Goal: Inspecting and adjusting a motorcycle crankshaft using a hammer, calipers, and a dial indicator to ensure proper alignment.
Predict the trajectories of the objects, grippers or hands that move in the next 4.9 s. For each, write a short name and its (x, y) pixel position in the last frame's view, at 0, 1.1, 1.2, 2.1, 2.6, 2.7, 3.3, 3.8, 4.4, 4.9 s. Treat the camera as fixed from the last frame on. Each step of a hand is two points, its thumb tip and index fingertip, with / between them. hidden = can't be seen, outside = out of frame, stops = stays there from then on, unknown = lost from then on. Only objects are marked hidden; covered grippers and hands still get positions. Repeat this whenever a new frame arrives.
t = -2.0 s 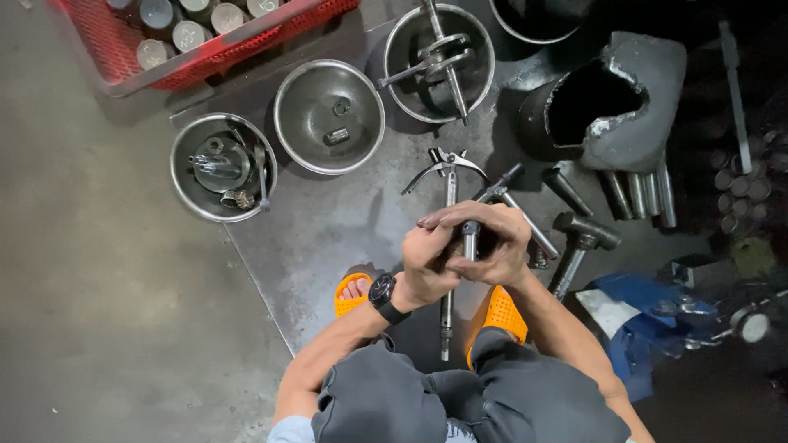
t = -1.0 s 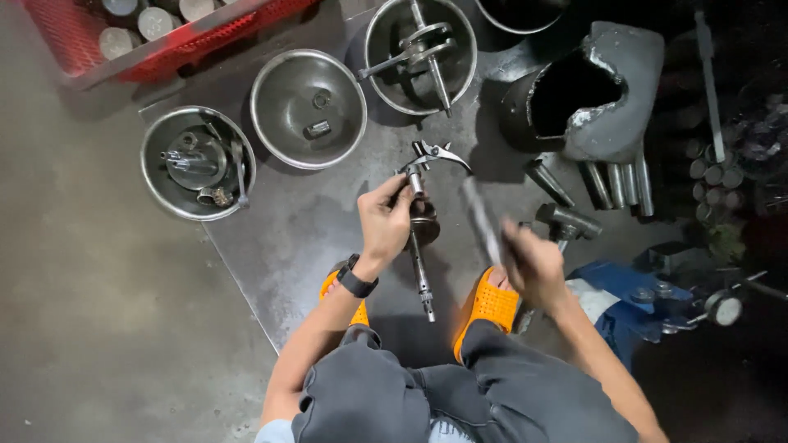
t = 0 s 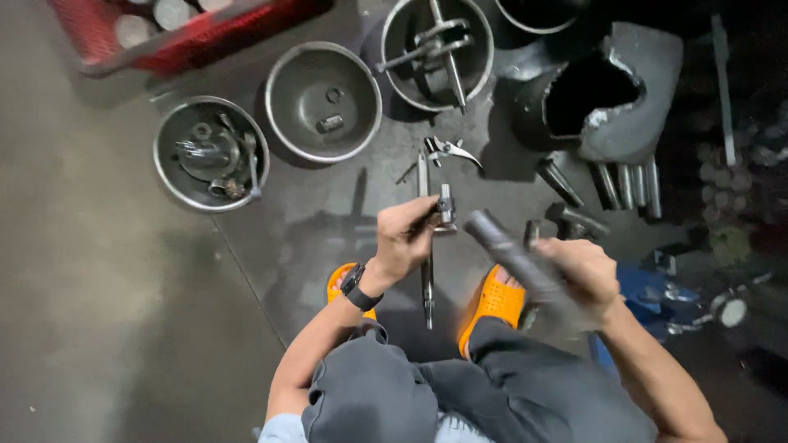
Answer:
crankshaft with connecting rod: (426, 234) (458, 189) (460, 194) (429, 217) (428, 217) (429, 219) (423, 220) (451, 217) (453, 224) (420, 217)
small steel hammer: (527, 265) (467, 202) (473, 196) (542, 258) (586, 298) (522, 259) (492, 209) (524, 200) (524, 200) (493, 204)
short steel piston pin: (446, 206) (474, 225) (487, 241) (456, 211) (461, 214) (461, 210) (445, 216) (477, 222) (473, 232) (436, 209)
left hand: (439, 211)/(450, 204) (483, 220)/(484, 207) (484, 226)/(512, 225) (450, 216)/(454, 208) (447, 222)/(457, 216) (448, 221)/(457, 217) (442, 214)/(450, 215) (477, 222)/(474, 225) (471, 233)/(473, 230) (438, 208)/(444, 206)
right hand: (536, 281)/(527, 259) (461, 191)/(453, 189) (472, 191)/(462, 192) (538, 277)/(564, 225) (568, 302)/(589, 250) (545, 286)/(559, 236) (488, 213)/(488, 194) (454, 266)/(457, 181) (484, 281)/(461, 180) (490, 212)/(496, 196)

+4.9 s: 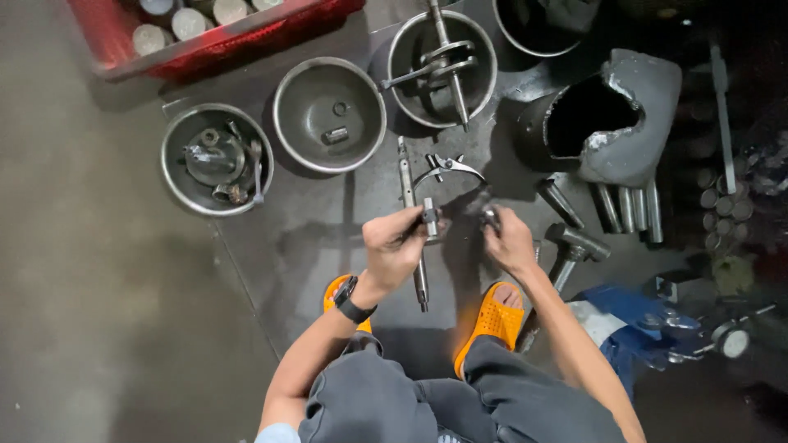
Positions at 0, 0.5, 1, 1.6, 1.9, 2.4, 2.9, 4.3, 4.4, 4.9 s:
crankshaft with connecting rod: (414, 225) (421, 224) (411, 224) (417, 228) (436, 235) (448, 244) (426, 233) (440, 241) (437, 245) (433, 245)
small steel hammer: (490, 218) (495, 267) (504, 252) (482, 218) (522, 228) stops
short steel piston pin: (430, 218) (448, 222) (440, 220) (440, 223) (462, 232) (472, 238) (442, 269) (453, 225) (456, 231) (455, 245)
left hand: (432, 217)/(438, 215) (439, 224)/(451, 223) (433, 225)/(442, 222) (439, 225)/(445, 224) (455, 231)/(464, 235) (464, 251)/(472, 249) (439, 255)/(451, 255) (451, 231)/(458, 234) (445, 231)/(454, 238) (456, 240)/(465, 238)
right hand: (488, 226)/(494, 210) (500, 274)/(503, 237) (515, 272)/(529, 248) (480, 226)/(488, 205) (441, 282)/(454, 180) (444, 265)/(447, 208) (461, 293)/(442, 218) (415, 252)/(434, 202) (415, 250)/(432, 210) (443, 265)/(455, 184)

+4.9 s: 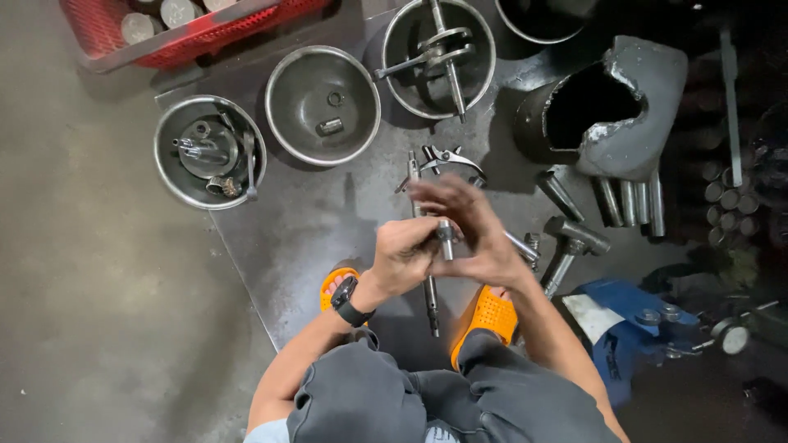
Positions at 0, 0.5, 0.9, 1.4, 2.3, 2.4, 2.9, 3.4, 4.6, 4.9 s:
crankshaft with connecting rod: (424, 240) (408, 244) (410, 228) (407, 228) (409, 240) (416, 241) (423, 241) (414, 233) (382, 209) (385, 207)
small steel hammer: (512, 240) (477, 214) (515, 257) (555, 304) (477, 204) (470, 202) stops
short steel piston pin: (446, 240) (434, 218) (442, 215) (447, 218) (438, 226) (445, 230) (451, 232) (417, 229) (390, 207) (398, 207)
left hand: (447, 235)/(456, 233) (423, 220)/(437, 217) (426, 218)/(441, 211) (427, 220)/(438, 220) (430, 225)/(444, 217) (434, 230)/(451, 222) (446, 240)/(451, 246) (420, 231)/(430, 224) (391, 205)/(383, 186) (387, 205)/(384, 186)
right hand: (431, 261)/(445, 178) (488, 230)/(494, 211) (522, 275)/(531, 255) (541, 315)/(566, 256) (469, 218)/(485, 187) (448, 258)/(466, 178) (430, 264)/(432, 204) (461, 243)/(461, 183) (397, 204)/(400, 199) (402, 206)/(403, 195)

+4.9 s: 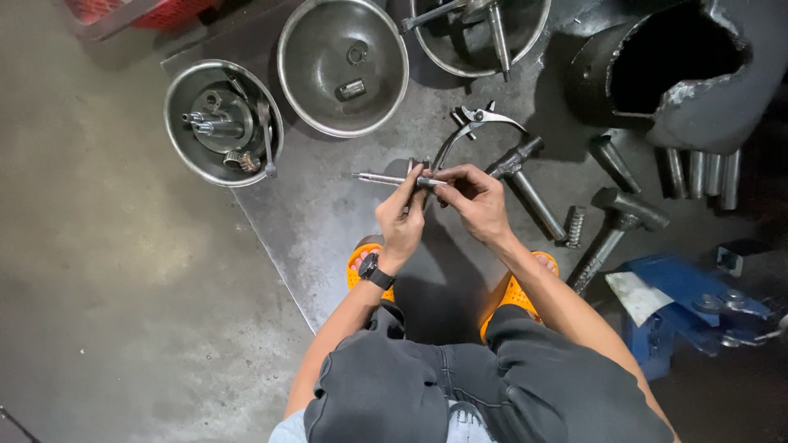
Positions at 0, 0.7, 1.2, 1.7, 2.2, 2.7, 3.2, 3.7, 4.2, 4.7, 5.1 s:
crankshaft with connecting rod: (417, 188) (415, 191) (418, 191) (413, 193) (403, 192) (403, 190) (420, 203) (444, 248) (335, 272) (342, 254) (348, 237)
short steel piston pin: (430, 182) (427, 179) (424, 180) (438, 179) (415, 104) (359, 68) stops
large hollow steel cylinder stand: (681, 71) (681, 71) (681, 71) (681, 71) (681, 71) (681, 71) (681, 71) (681, 71) (708, 57) (716, 34) (722, 31)
left hand: (420, 185)/(417, 165) (421, 184)/(422, 176) (420, 191)/(417, 173) (416, 194)/(414, 171) (415, 188)/(404, 172) (409, 198)/(407, 190) (383, 228)/(386, 221) (407, 192)/(460, 210) (305, 258)/(334, 248) unknown
right hand: (436, 187)/(438, 174) (438, 186)/(441, 178) (433, 186)/(436, 177) (430, 184)/(435, 181) (405, 117)/(401, 104) (402, 199)/(405, 181) (428, 220)/(436, 218) (508, 182)/(521, 179) (644, 21)/(652, 28) outside outside

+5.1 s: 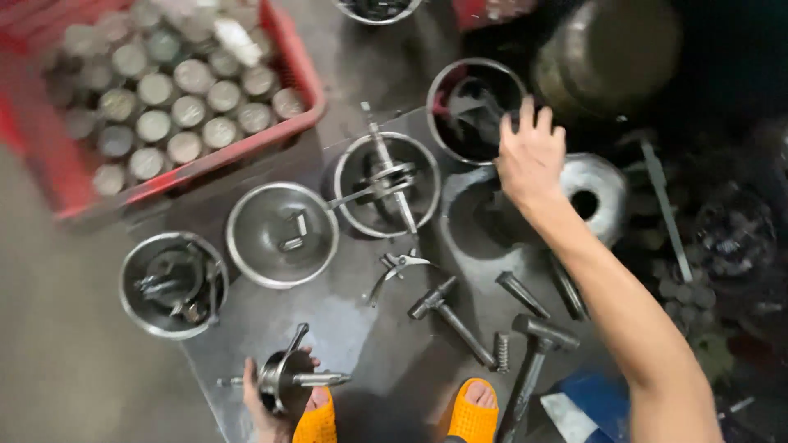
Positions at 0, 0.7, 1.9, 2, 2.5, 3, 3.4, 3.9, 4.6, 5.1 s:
crankshaft with connecting rod: (286, 380) (232, 371) (337, 355) (332, 335) (338, 360) (324, 332) (325, 325) (289, 363) (283, 384) (357, 426)
dark grey rag: (475, 111) hidden (389, 373) (381, 351) (391, 388) (375, 355) (346, 347) (433, 292) (481, 118) (481, 118)
left hand: (247, 360)/(303, 352) (172, 353)/(214, 340) (315, 318)/(332, 329) (298, 312)/(318, 310) (314, 373)/(326, 321) (304, 325)/(308, 311) (303, 315)/(312, 304) (224, 340)/(276, 319) (233, 354)/(305, 352) (327, 389)/(400, 343)

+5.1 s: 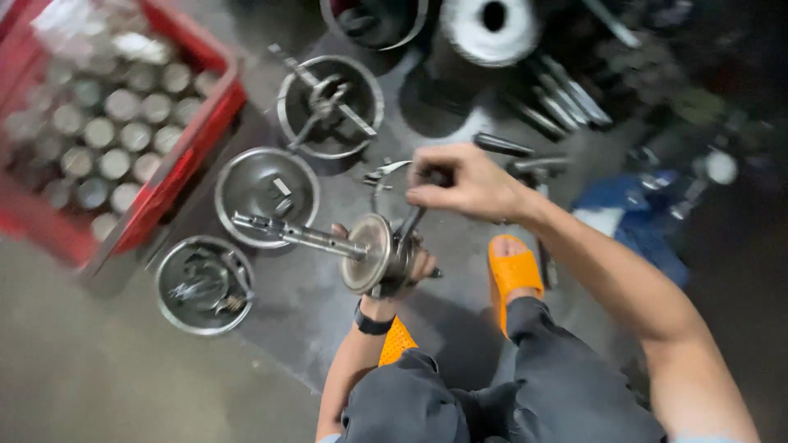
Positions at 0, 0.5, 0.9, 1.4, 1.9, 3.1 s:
crankshaft with connecting rod: (378, 255) (726, 337) outside outside (694, 301) outside
left hand: (344, 245)/(391, 195) (683, 267)/(728, 299) outside/(771, 311) (783, 274)/(770, 306) (734, 267)/(723, 300) (366, 305)/(373, 303)
right hand: (402, 205)/(410, 205) (762, 374)/(777, 349) (684, 367)/(698, 381) outside (686, 277)/(699, 278) outside

